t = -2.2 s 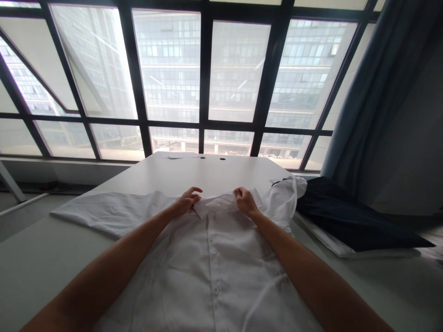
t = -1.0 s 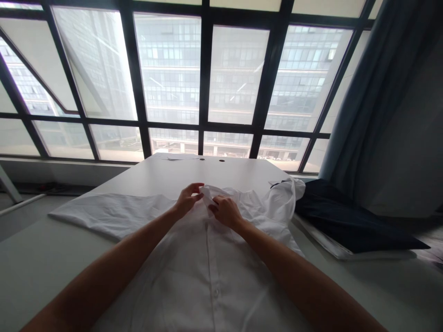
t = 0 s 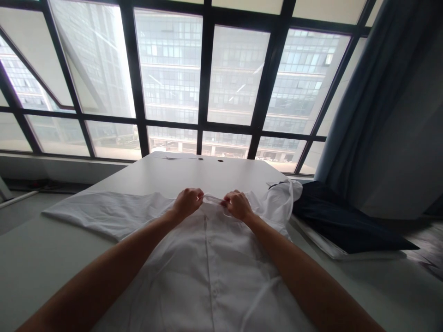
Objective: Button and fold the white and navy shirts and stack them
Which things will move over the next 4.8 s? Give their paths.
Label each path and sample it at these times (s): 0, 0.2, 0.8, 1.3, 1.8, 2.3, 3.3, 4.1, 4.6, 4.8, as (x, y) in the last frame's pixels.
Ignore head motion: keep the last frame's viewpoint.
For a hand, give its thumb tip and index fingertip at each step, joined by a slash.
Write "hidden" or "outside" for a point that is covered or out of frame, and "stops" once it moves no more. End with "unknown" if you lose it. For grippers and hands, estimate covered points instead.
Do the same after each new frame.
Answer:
white button-up shirt: (209, 255) (209, 255) (208, 255) (209, 256) (210, 257) (210, 257) (209, 256) (208, 255) (209, 249) (209, 245)
left hand: (201, 198)/(204, 197) (200, 198)/(204, 200) (201, 196)/(202, 197) (222, 208)/(222, 206) (219, 213)/(218, 213) (222, 213)/(218, 215) (213, 201)/(209, 202) (191, 185)/(191, 186) (176, 199)/(174, 192) (191, 198)/(190, 189)
right hand: (223, 202)/(224, 203) (225, 198)/(226, 201) (232, 197)/(230, 191) (229, 191)/(229, 199) (234, 192)/(233, 195) (230, 187)/(231, 194) (226, 186)/(231, 200) (240, 195)/(235, 198) unknown

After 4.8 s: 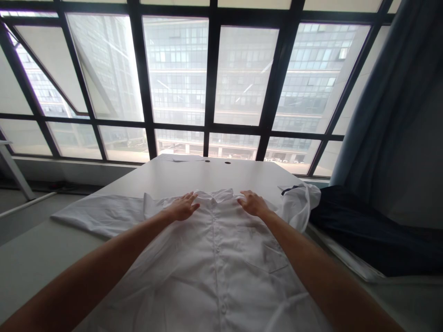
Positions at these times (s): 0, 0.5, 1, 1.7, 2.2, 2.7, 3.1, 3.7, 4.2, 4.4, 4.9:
white button-up shirt: (216, 255) (216, 241) (214, 238) (217, 233) (216, 243) (215, 236) (213, 250) (217, 264) (216, 272) (216, 280) (217, 272)
left hand: (197, 203)/(197, 194) (204, 198)/(203, 198) (206, 191)/(199, 190) (205, 184)/(205, 177) (188, 204)/(184, 196) (187, 192)/(185, 188) (129, 190)/(119, 191) (174, 184)/(178, 177) (177, 222)/(181, 214) (168, 208)/(170, 212) (161, 213)/(168, 214)
right hand: (239, 199)/(240, 193) (229, 201)/(228, 199) (233, 197)/(236, 193) (235, 187)/(233, 181) (238, 208)/(244, 201) (239, 196)/(246, 194) (251, 223)/(256, 219) (262, 224)/(261, 222) (247, 257)/(253, 256) (254, 287)/(267, 284) (270, 331)/(263, 305)

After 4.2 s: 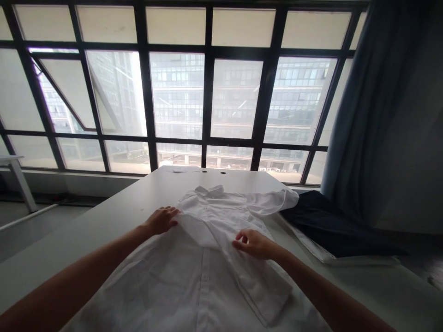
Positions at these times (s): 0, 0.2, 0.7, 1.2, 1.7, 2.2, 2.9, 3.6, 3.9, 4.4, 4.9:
white button-up shirt: (206, 251) (205, 252) (207, 250) (209, 234) (212, 236) (211, 240) (211, 238) (212, 240) (212, 245) (209, 245) (206, 249)
left hand: (177, 221)/(181, 215) (170, 210)/(172, 213) (164, 215)/(170, 216) (193, 198)/(195, 197) (188, 191)/(188, 187) (192, 199)/(190, 194) (193, 199)/(190, 194) (186, 204)/(187, 199) (182, 204)/(182, 201) (177, 211)/(177, 204) (178, 211)/(177, 204)
right hand: (231, 244)/(237, 245) (234, 262)/(244, 261) (242, 288)/(241, 275) (245, 284)/(246, 275) (261, 277)/(250, 251) (262, 265)/(247, 252) (226, 279)/(219, 249) (225, 279)/(221, 248) (227, 283)/(221, 251) (257, 198)/(260, 196) unknown

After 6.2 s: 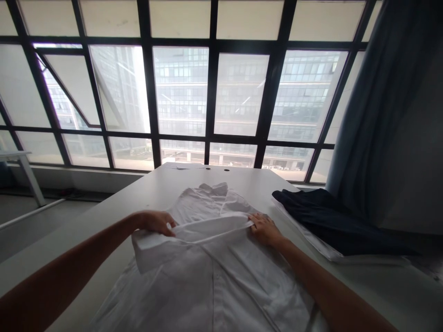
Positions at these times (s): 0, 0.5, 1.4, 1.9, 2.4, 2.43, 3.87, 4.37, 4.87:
white button-up shirt: (211, 254) (216, 248) (216, 236) (216, 234) (215, 234) (215, 234) (215, 223) (216, 217) (220, 220)
left hand: (177, 238)/(176, 233) (169, 274)/(159, 268) (175, 262)/(168, 257) (191, 258)/(202, 237) (197, 260)/(206, 239) (197, 260)/(206, 239) (192, 228)/(199, 215) (175, 214)/(169, 209) (168, 229)/(160, 230)

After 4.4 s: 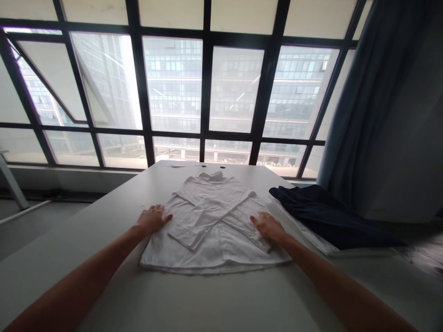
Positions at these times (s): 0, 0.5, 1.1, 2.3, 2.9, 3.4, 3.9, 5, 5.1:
white button-up shirt: (213, 217) (218, 220) (232, 222) (219, 223) (216, 248) (218, 243) (223, 238) (214, 229) (214, 230)
left hand: (171, 215)/(165, 210) (164, 232)/(156, 233) (224, 235)/(217, 244) (209, 272)/(217, 245) (206, 243)/(211, 227) (205, 203)/(204, 197) (228, 229)/(233, 216) (202, 203)/(204, 201) (190, 207)/(194, 207)
right hand: (251, 218)/(258, 214) (273, 228)/(274, 226) (271, 224)/(264, 219) (228, 244)/(227, 225) (209, 270)/(202, 248) (212, 298)/(198, 255) (235, 217)/(230, 211) (245, 215)/(241, 210) (244, 217)/(240, 210)

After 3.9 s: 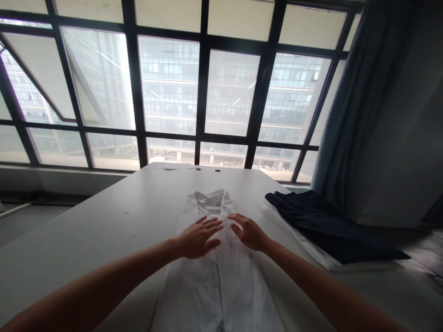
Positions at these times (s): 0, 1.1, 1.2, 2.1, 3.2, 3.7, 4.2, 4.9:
white button-up shirt: (215, 251) (205, 239) (205, 241) (209, 221) (204, 231) (204, 236) (205, 239) (206, 241)
left hand: (220, 241)/(226, 226) (193, 210)/(195, 208) (180, 215)/(184, 214) (170, 210)/(179, 219) (171, 229)/(158, 253) unknown
right hand: (229, 226)/(223, 219) (239, 224)/(235, 217) (239, 226)/(234, 217) (240, 214)/(236, 222) (236, 227)/(240, 228) (242, 255)/(244, 246) (239, 252)/(243, 241) (216, 258)/(215, 236)

